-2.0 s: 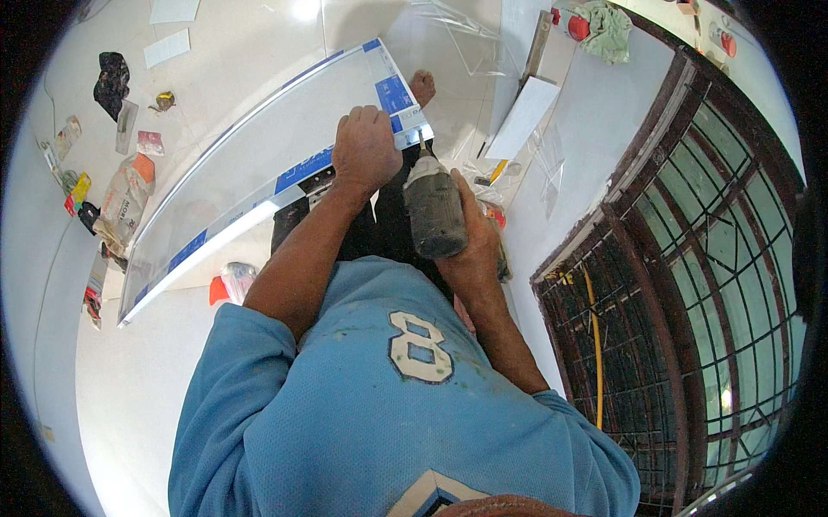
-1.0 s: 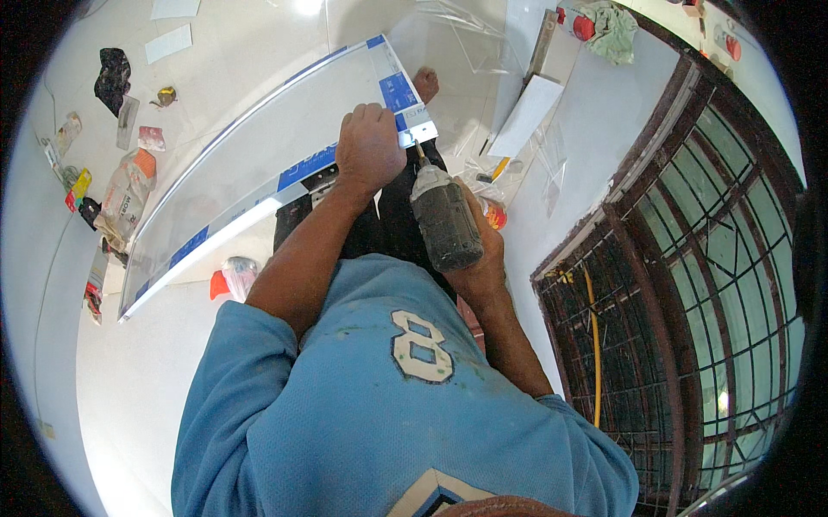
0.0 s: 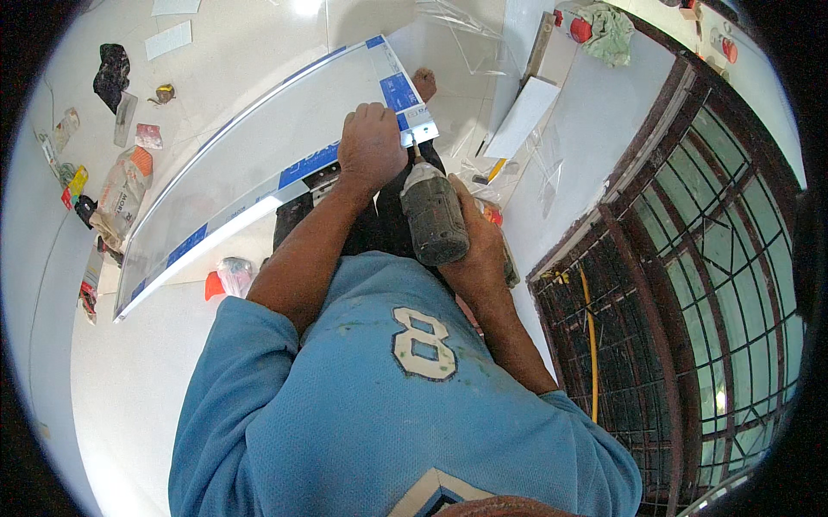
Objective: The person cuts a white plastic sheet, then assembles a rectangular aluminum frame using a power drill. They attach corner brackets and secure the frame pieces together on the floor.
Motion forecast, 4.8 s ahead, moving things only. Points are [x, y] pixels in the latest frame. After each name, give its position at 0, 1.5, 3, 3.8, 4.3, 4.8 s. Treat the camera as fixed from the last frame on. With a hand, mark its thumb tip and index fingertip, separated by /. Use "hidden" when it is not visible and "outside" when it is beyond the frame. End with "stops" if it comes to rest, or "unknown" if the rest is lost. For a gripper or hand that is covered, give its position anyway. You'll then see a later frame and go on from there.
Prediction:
dark gray cordless drill: [435, 217] [442, 214] [447, 211] [449, 209] [448, 207] [450, 199]
right hand: [428, 230]/[453, 180] [432, 224]/[453, 177] [439, 221]/[454, 176] [441, 221]/[454, 176] [440, 221]/[453, 175] [440, 216]/[455, 161]

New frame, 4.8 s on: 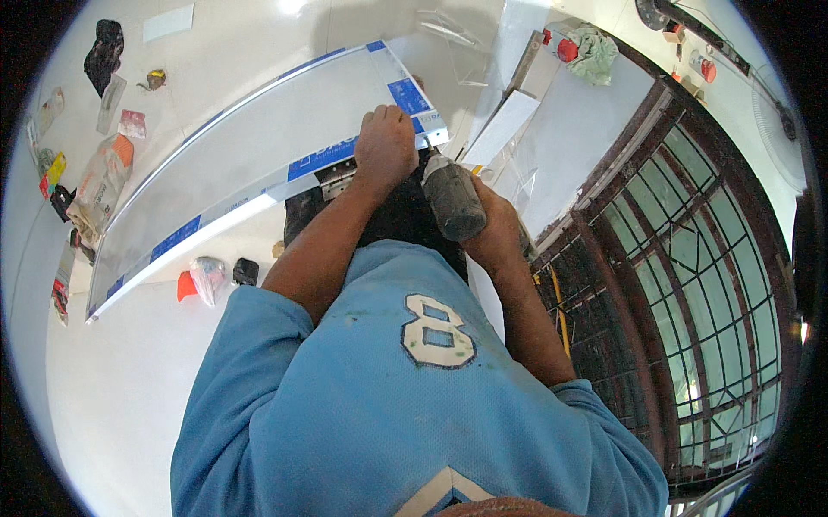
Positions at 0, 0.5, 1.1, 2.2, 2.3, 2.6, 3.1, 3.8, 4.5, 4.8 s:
aluminum-framed panel with blue tape: [254, 156] [257, 158] [268, 158] [266, 165] [266, 166] [276, 158] [277, 161] [274, 160] [271, 160] [283, 153]
left hand: [405, 144]/[402, 128] [405, 141]/[400, 126] [400, 142]/[419, 107] [398, 129]/[401, 116] [398, 128]/[401, 115] [409, 123]/[416, 106] [411, 126]/[420, 103] [412, 132]/[418, 104] stops

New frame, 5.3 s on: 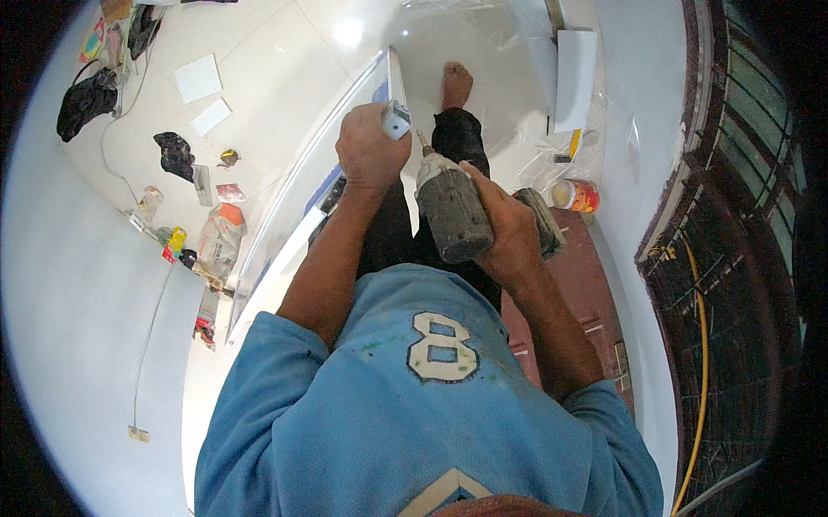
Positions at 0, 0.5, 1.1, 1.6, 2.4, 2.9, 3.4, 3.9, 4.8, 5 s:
aluminum-framed panel with blue tape: [304, 187] [328, 164] [349, 108] [351, 117] [362, 123] [360, 131] [363, 137] [363, 138] [360, 137] [357, 141]
dark gray cordless drill: [455, 211] [469, 165] [470, 67] [479, 62] [479, 62] [479, 62] [479, 62] [479, 62] [479, 62] [466, 61]
left hand: [403, 131]/[386, 108] [389, 129]/[373, 108] [358, 114]/[342, 83] [367, 124]/[340, 107] [378, 129]/[352, 117] [380, 142]/[353, 123] [364, 163]/[353, 137] [363, 161]/[354, 138] [369, 161]/[361, 133] [363, 168]/[355, 136]
right hand: [450, 225]/[468, 160] [462, 183]/[484, 127] [457, 70]/[475, 54] [361, 121]/[355, 70] [370, 134]/[356, 103] [364, 142]/[352, 109] [383, 140]/[357, 115] [382, 142]/[359, 117] [418, 73]/[429, 52] [443, 69]/[461, 48]

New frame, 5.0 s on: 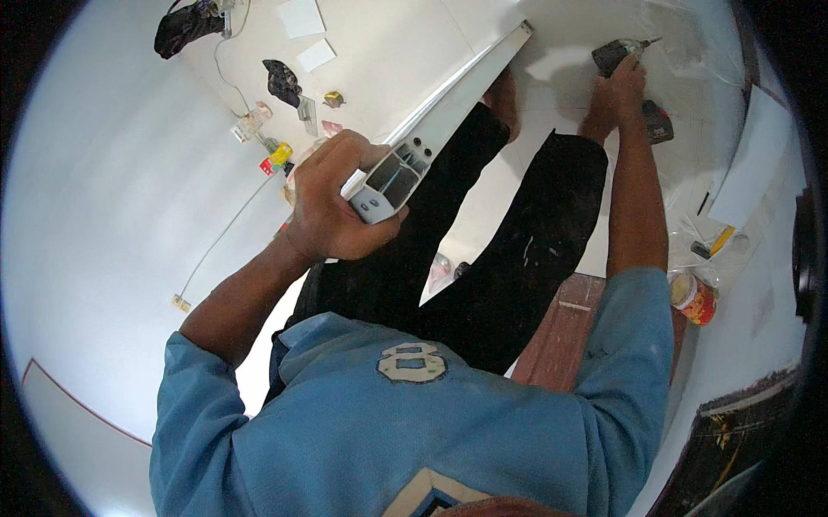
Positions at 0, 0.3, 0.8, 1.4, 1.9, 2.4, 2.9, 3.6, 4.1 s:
aluminum-framed panel with blue tape: [391, 168] [388, 170] [396, 173] [313, 191] [311, 186] [311, 187] [319, 185] stops
dark gray cordless drill: [627, 74] [626, 71] [649, 227] [414, 383] [400, 364] [380, 352] [358, 350] [350, 354] [366, 356]
left hand: [390, 210]/[386, 163] [390, 213]/[384, 165] [414, 201]/[406, 159] [432, 206]/[422, 147] [431, 202]/[411, 154] [431, 206]/[415, 155] [440, 208]/[426, 154] [435, 207]/[422, 156] [435, 204]/[422, 160]
right hand: [598, 73]/[626, 53] [611, 77]/[636, 65] [610, 226]/[639, 205] [402, 383]/[451, 326] [388, 370]/[447, 309] [373, 356]/[441, 303] [361, 349]/[448, 312] [363, 354]/[416, 307] [371, 354]/[431, 307]

